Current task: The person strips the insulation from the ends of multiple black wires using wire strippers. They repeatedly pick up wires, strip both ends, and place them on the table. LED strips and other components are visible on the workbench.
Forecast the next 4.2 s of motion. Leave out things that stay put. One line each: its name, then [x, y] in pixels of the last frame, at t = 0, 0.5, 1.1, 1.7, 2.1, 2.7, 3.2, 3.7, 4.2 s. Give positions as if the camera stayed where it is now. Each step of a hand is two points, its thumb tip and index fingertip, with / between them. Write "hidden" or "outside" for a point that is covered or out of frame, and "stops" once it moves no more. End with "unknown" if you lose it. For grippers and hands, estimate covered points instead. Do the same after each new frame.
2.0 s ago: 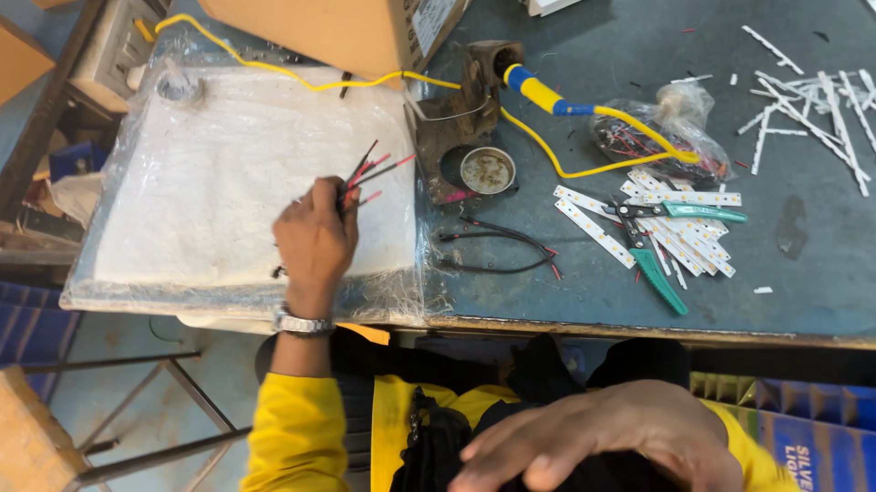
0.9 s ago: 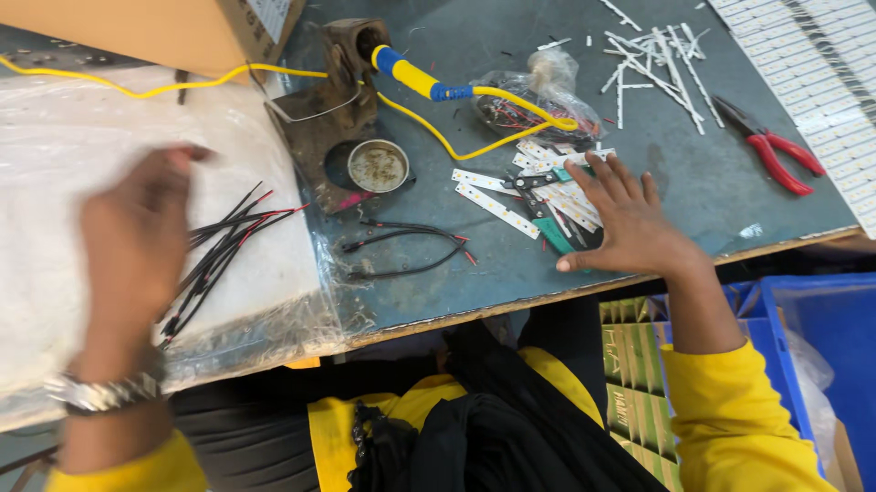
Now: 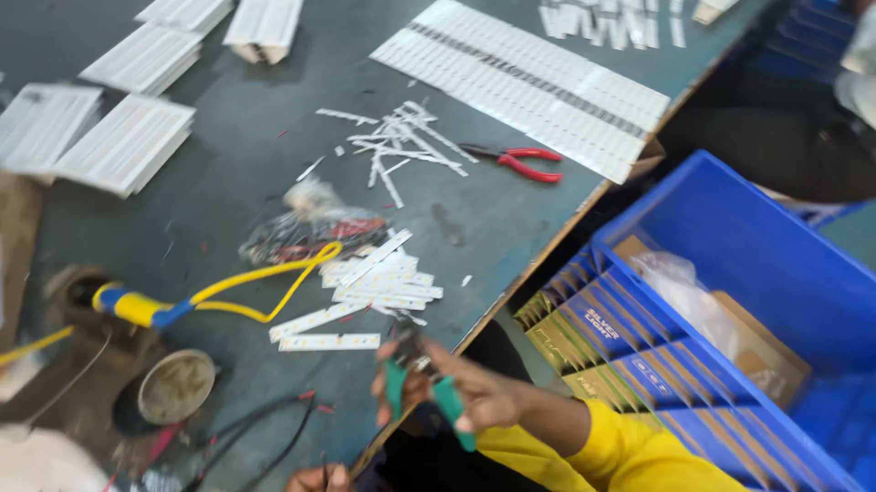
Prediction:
green-handled wire strippers: [415, 372] [380, 417] [426, 411] [426, 430] [408, 434] [422, 461] [423, 473] [433, 466] [480, 465]
small bunch of black wires with red tips: [328, 478] [341, 471] [361, 460] [362, 470] [362, 483] [379, 476] [383, 484] [389, 482] outside
left hand: [341, 432]/[343, 424] [366, 421]/[364, 412] [378, 435]/[382, 432] [373, 431]/[370, 430] [373, 440]/[376, 438] [389, 434]/[387, 429] [396, 445]/[396, 439] [400, 445]/[400, 439] [448, 457]/[443, 450]
right hand: [460, 428]/[385, 352] [422, 473]/[351, 424] [480, 439]/[417, 382] [485, 449]/[417, 394] [480, 472]/[409, 427] [473, 484]/[408, 415] [467, 485]/[411, 437] [475, 480]/[436, 446] outside/[475, 444]

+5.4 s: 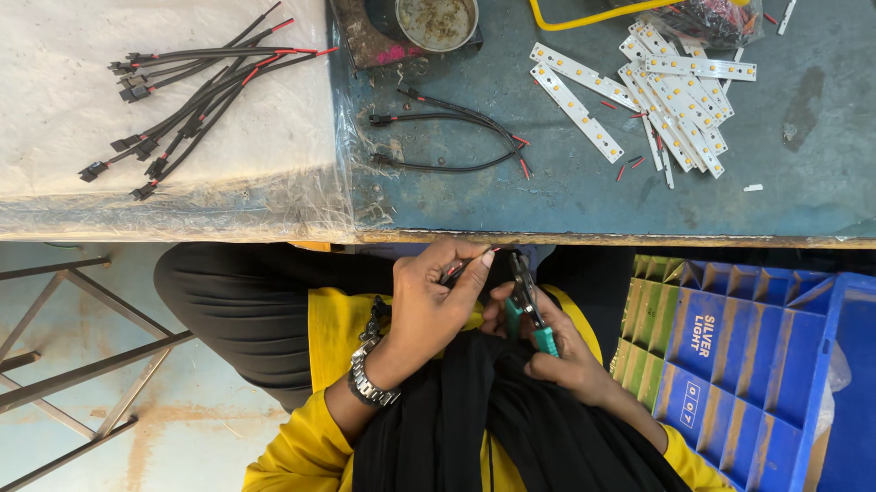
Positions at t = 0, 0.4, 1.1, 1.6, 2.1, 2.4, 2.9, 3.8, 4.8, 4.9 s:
green-handled wire strippers: [527, 301] [522, 302] [528, 293] [512, 292] [515, 293] [514, 293] [515, 292] [551, 309] [517, 313] [518, 315]
small bunch of black wires with red tips: [452, 275] [454, 277] [438, 266] [455, 277] [461, 279] [461, 279] [465, 278] [454, 278] [477, 315] [476, 316]
left hand: [483, 257]/[481, 254] [486, 259]/[483, 252] [480, 254]/[480, 252] [489, 261]/[493, 257] [496, 260]/[496, 258] [496, 257]/[496, 257] [497, 257]/[496, 256] [491, 265]/[492, 262] [478, 298]/[487, 272] [481, 294]/[487, 275]
right hand: [533, 368]/[496, 292] [531, 368]/[491, 287] [524, 327]/[500, 279] [513, 342]/[497, 266] [512, 339]/[499, 267] [508, 335]/[492, 271] [509, 334]/[492, 294] [553, 372]/[522, 299] [523, 362]/[490, 299] [521, 357]/[493, 300]

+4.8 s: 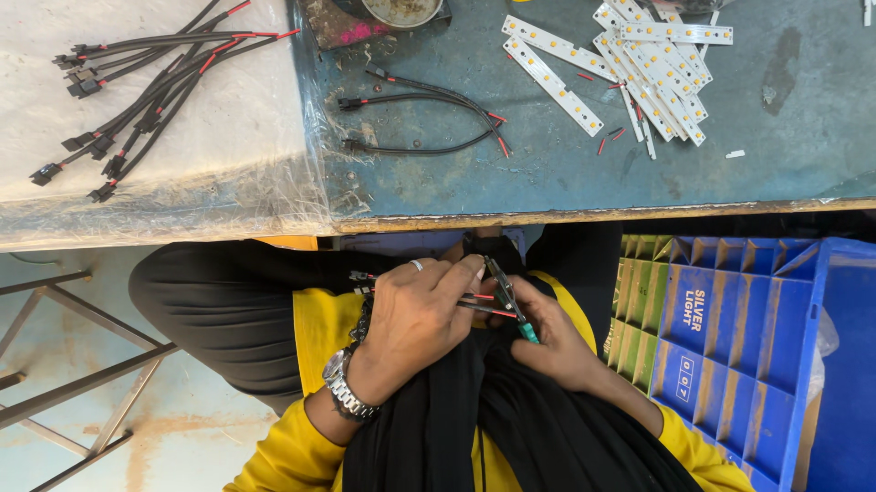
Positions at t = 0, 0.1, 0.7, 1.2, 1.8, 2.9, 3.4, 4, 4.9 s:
green-handled wire strippers: [509, 298] [510, 300] [510, 301] [596, 322] [555, 283] [561, 285] [569, 287] [509, 280] [507, 286]
small bunch of black wires with red tips: [468, 302] [468, 303] [470, 305] [438, 301] [455, 255] [453, 248] [456, 251] [451, 263] [460, 267]
left hand: [468, 285]/[475, 258] [471, 281]/[476, 261] [469, 288]/[478, 267] [462, 267]/[459, 263] [478, 254]/[480, 243] [474, 248]/[484, 245] [482, 250]/[489, 243] [483, 250]/[484, 250] [492, 260]/[492, 257]
right hand: [517, 346]/[482, 286] [516, 342]/[484, 287] [514, 341]/[503, 316] [594, 344]/[603, 296] [548, 332]/[522, 262] [543, 341]/[522, 272] [547, 343]/[532, 272] [501, 324]/[487, 269] [499, 307]/[493, 278]

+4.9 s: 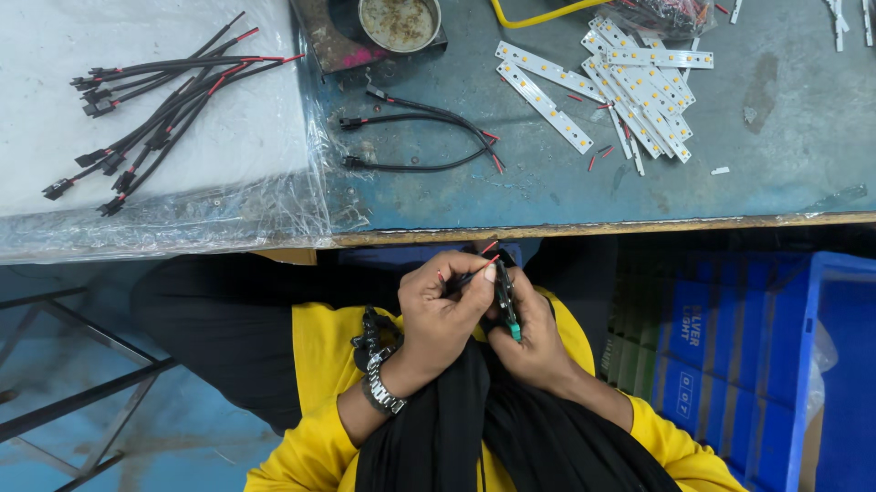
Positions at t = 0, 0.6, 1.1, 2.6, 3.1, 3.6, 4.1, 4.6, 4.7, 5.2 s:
green-handled wire strippers: [505, 301] [532, 324] [568, 307] [528, 311] [529, 310] [788, 313] [615, 289] [592, 305] [608, 315] [580, 326]
small bunch of black wires with red tips: [457, 282] [482, 299] [453, 278] [487, 311] [487, 311] [385, 325] [450, 279] [466, 280] stops
left hand: [489, 275]/[489, 272] [511, 298]/[513, 293] [490, 270]/[493, 267] [495, 295]/[499, 267] [495, 296]/[498, 270] [447, 285]/[450, 274] [485, 277]/[488, 261] [491, 282]/[496, 287] [493, 283]/[495, 282] [493, 280]/[494, 267]
right hand: [497, 322]/[491, 293] [519, 348]/[518, 316] [555, 363]/[537, 302] [529, 341]/[513, 305] [531, 338]/[526, 316] [728, 303]/[732, 292] [603, 335]/[584, 263] [580, 354]/[556, 287] [578, 363]/[563, 298] [555, 361]/[536, 307]

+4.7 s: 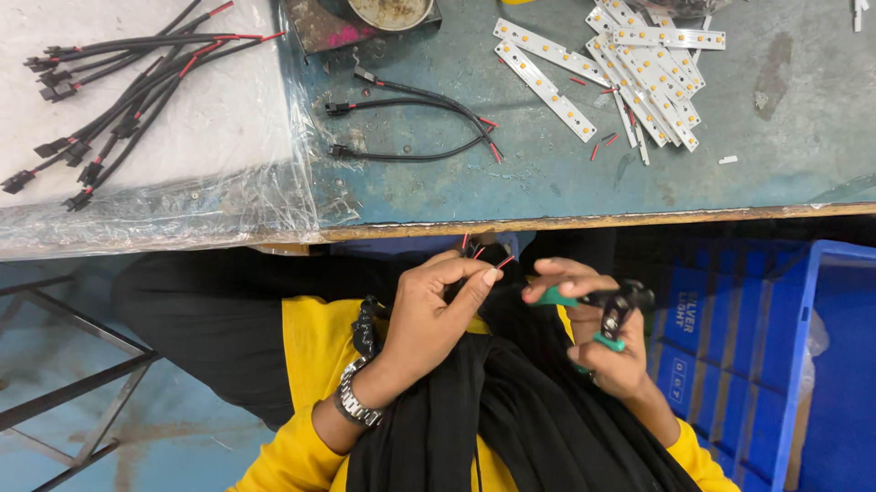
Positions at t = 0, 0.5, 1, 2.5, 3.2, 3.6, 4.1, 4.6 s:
green-handled wire strippers: [605, 306] [577, 317] [567, 297] [512, 288] [738, 308] [539, 297] [508, 304] [517, 310]
small bunch of black wires with red tips: [463, 273] [461, 273] [449, 274] [461, 273] [355, 276] [447, 271] [459, 260] [473, 272]
left hand: [489, 274]/[491, 273] [489, 271]/[490, 257] [483, 269]/[480, 270] [492, 271]/[491, 261] [444, 278]/[443, 279] [477, 267]/[478, 264] [479, 275]/[481, 261] [485, 292]/[489, 272]
right hand: [574, 353]/[560, 289] [552, 352]/[533, 298] [551, 352]/[526, 290] [506, 311]/[494, 282] [693, 297]/[703, 262] [542, 355]/[514, 301] [518, 356]/[483, 307] [519, 347]/[491, 302]

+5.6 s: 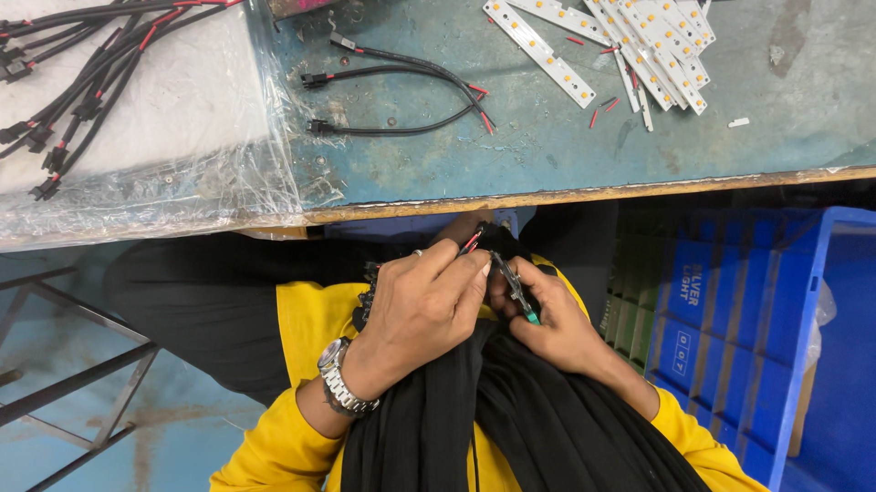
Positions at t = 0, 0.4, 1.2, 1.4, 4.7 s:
green-handled wire strippers: [516, 290] [519, 287] [625, 246] [567, 266] [440, 243]
small bunch of black wires with red tips: [467, 247] [471, 245] [427, 223] [418, 217] [340, 44]
left hand: [480, 271]/[483, 253] [482, 270]/[487, 250] [456, 224]/[450, 225] [454, 210]/[451, 214] unknown
right hand: [516, 322]/[499, 295] [524, 317]/[518, 300] [623, 291]/[612, 220] [570, 299]/[538, 233] [436, 258]/[420, 241]

